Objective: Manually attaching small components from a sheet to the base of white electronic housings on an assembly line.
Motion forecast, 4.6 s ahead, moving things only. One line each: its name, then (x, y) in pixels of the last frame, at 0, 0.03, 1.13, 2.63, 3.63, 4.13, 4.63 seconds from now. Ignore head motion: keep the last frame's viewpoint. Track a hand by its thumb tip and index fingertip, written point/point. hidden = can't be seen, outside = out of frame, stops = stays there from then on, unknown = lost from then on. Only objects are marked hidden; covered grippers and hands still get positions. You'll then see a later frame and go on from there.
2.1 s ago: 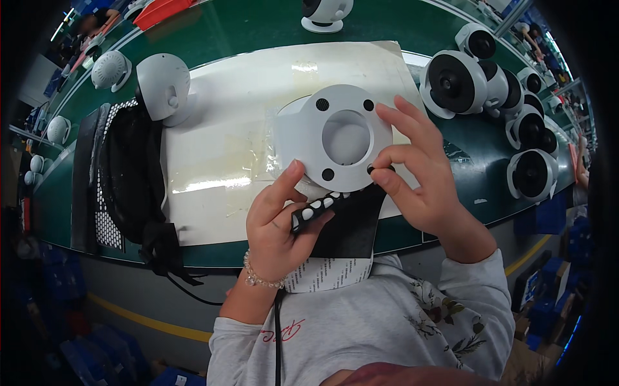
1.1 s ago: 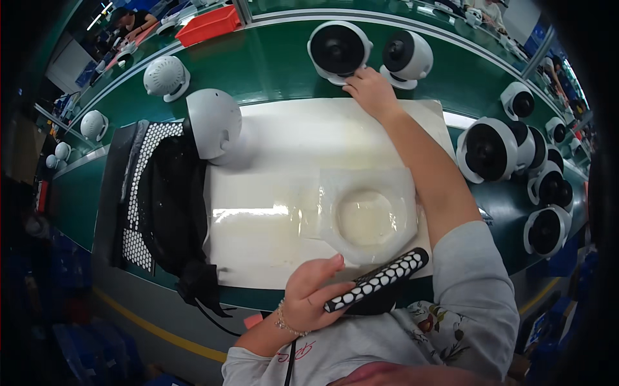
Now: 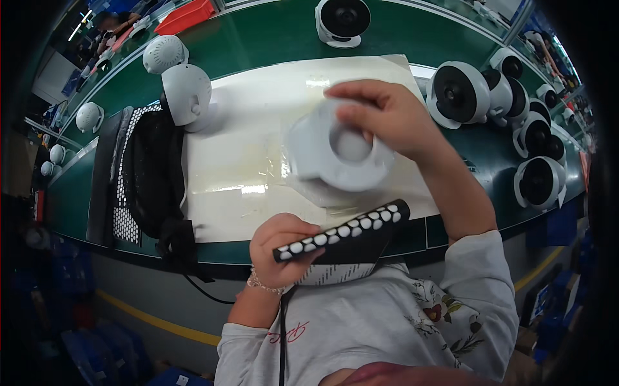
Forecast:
black sheet of adhesive pads: (343, 243) (341, 242) (330, 233) (334, 236) (355, 227) (349, 233) (348, 235)
left hand: (325, 245)/(310, 236) (324, 243)/(309, 236) (307, 234)/(291, 234) (324, 234)/(306, 230) (336, 223)/(323, 211) (335, 224)/(325, 210) (337, 218)/(329, 206)
right hand: (352, 96)/(339, 82) (343, 104)/(331, 93) (387, 193)/(390, 192) (360, 217)/(353, 214) (364, 117)/(358, 60) (359, 146)/(334, 107) (352, 179)/(354, 174)

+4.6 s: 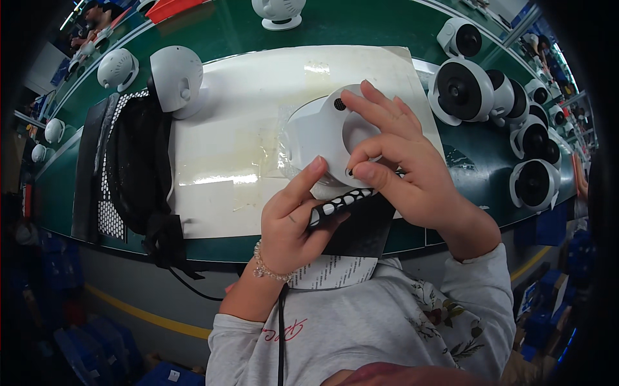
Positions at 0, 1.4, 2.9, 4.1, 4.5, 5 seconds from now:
black sheet of adhesive pads: (350, 232) (352, 227) (351, 223) (331, 224) stops
white round housing with black face: (279, 11) (279, 11) (389, 11) (350, 128) stops
left hand: (337, 214)/(331, 200) (334, 212)/(327, 201) (325, 236)/(314, 223) (296, 229)/(283, 203) (297, 228)/(282, 219) (300, 229)/(296, 223)
right hand: (360, 173)/(361, 167) (392, 199)/(396, 159) (377, 29)/(387, 21) (382, 204)/(383, 175) (397, 187)/(400, 164) (390, 197)/(399, 189)

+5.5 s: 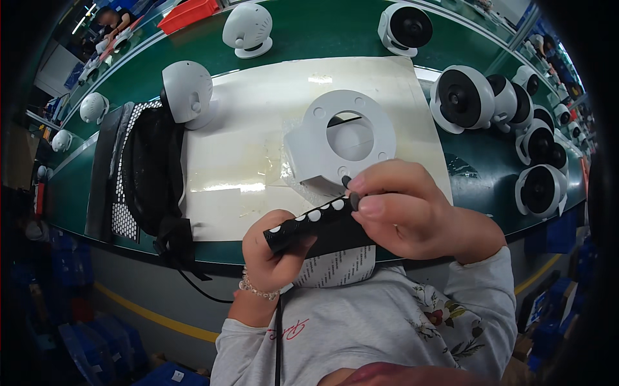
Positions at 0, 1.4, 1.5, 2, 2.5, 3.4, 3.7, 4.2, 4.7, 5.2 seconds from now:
black sheet of adhesive pads: (327, 234) (354, 233) (352, 235) (348, 239) (344, 241) (348, 235) (350, 234) (358, 231) (368, 229) (367, 228)
white round housing with black face: (342, 139) (342, 139) (342, 139) (342, 139) (342, 139) (342, 139) (342, 139) (304, 66) (299, 17) (338, 4)
left hand: (307, 237)/(302, 232) (327, 228)/(326, 215) (320, 237)/(332, 213) (319, 234)/(335, 208) (327, 221)/(325, 212) (326, 220)/(322, 212) (323, 224)/(320, 213) (323, 237)/(329, 221) (332, 239)/(338, 229) (330, 244)/(335, 230)
right hand: (361, 220)/(355, 217) (365, 128)/(350, 74) (349, 129)/(322, 83) (367, 167)/(356, 145) (359, 212)/(363, 188) (399, 184)/(397, 174) (406, 175)/(391, 147) (339, 57)/(336, 41) (311, 36)/(315, 32) (365, 47)/(376, 40)

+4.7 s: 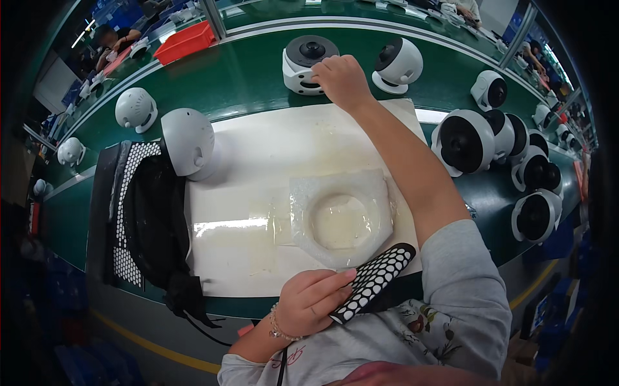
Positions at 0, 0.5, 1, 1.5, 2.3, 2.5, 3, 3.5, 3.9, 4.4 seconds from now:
black sheet of adhesive pads: (377, 285) (375, 283) (366, 284) (353, 288) (350, 304) (351, 303) (350, 298) (352, 300) (343, 296) (367, 287)
white round housing with black face: (309, 65) (500, 124) stops
white round housing with black face: (398, 65) (398, 65) (424, 67) (362, 227) (355, 228) stops
left hand: (343, 294)/(349, 287) (340, 298)/(346, 287) (338, 286)/(338, 281) (321, 288)/(321, 277) (330, 291)/(326, 284) (332, 290)/(326, 284) (336, 286)/(331, 281) (335, 291)/(333, 283) (337, 290)/(334, 280) (344, 280)/(333, 276)
right hand: (315, 78)/(319, 74) (367, 85)/(377, 76) (392, 74)/(395, 65) (368, 193)/(360, 157) (366, 288)/(364, 277) (363, 285)/(360, 276) (361, 302)/(365, 300) (355, 300)/(365, 314) (360, 313)/(351, 343) (396, 188)/(392, 123)

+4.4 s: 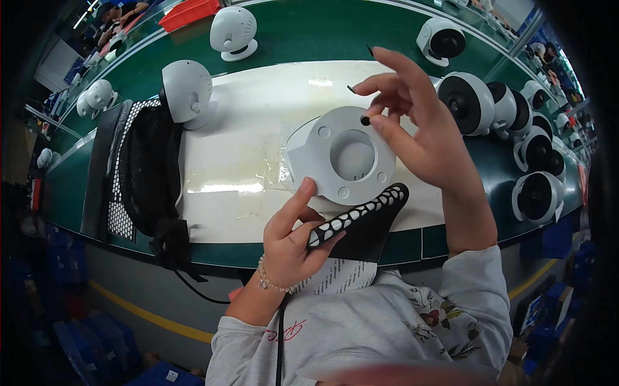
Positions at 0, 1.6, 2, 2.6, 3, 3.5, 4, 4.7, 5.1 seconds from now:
black sheet of adhesive pads: (356, 236) (347, 241) (347, 240) (337, 264) (354, 248) (355, 241) (354, 241) (352, 236) (350, 236)
white round housing with black face: (341, 156) (341, 156) (341, 156) (341, 156) (341, 156) (345, 158) (339, 148) (321, 12) (321, 12)
white round housing with black face: (233, 33) (233, 33) (233, 33) (233, 33) (233, 33) (233, 33) (233, 33) (233, 33) (393, 18)
left hand: (333, 228)/(321, 221) (329, 225)/(329, 212) (325, 234)/(322, 221) (334, 253)/(330, 239) (337, 237)/(332, 227) (331, 228)/(322, 221) (322, 249)/(329, 231) (320, 251)/(327, 232) (325, 244)/(320, 231)
right hand: (383, 121)/(374, 53) (364, 229)/(367, 193) (368, 226)/(370, 200) (357, 251)/(357, 231) (394, 187)/(394, 178) (396, 196)/(394, 181) (355, 141)/(346, 110) (344, 47)/(354, 38) (386, 43)/(383, 32)

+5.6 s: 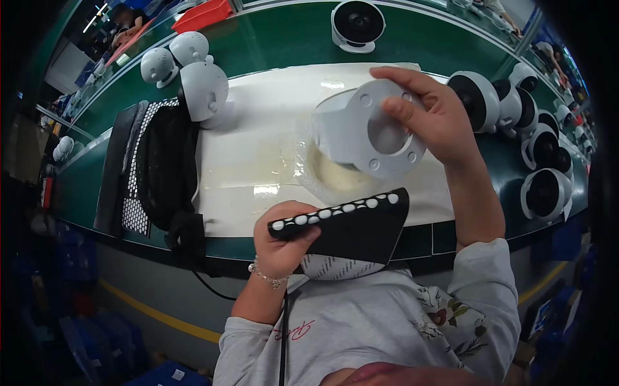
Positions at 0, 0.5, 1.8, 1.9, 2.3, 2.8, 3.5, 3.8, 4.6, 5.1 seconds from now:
black sheet of adhesive pads: (346, 234) (347, 230) (349, 238) (347, 235) (372, 226) (372, 231) (369, 233) (364, 238) (371, 230) (367, 233)
white round housing with black face: (368, 128) (354, 153) stops
left hand: (318, 228)/(313, 216) (317, 230)/(306, 221) (339, 230)/(330, 220) (334, 227)/(323, 216) (351, 226)/(345, 215) (353, 231)/(345, 222) (353, 228)/(349, 217) (355, 225)/(349, 215) (350, 223)/(343, 215) (349, 224)/(343, 218)
right hand: (385, 104)/(373, 73) (389, 214)/(381, 168) (386, 235)/(386, 233) (389, 232)/(389, 233) (388, 112)/(387, 47) (384, 124)/(381, 86) (383, 185)/(383, 176) (379, 201)/(377, 183) (405, 172)/(406, 168) (380, 134)/(373, 104)

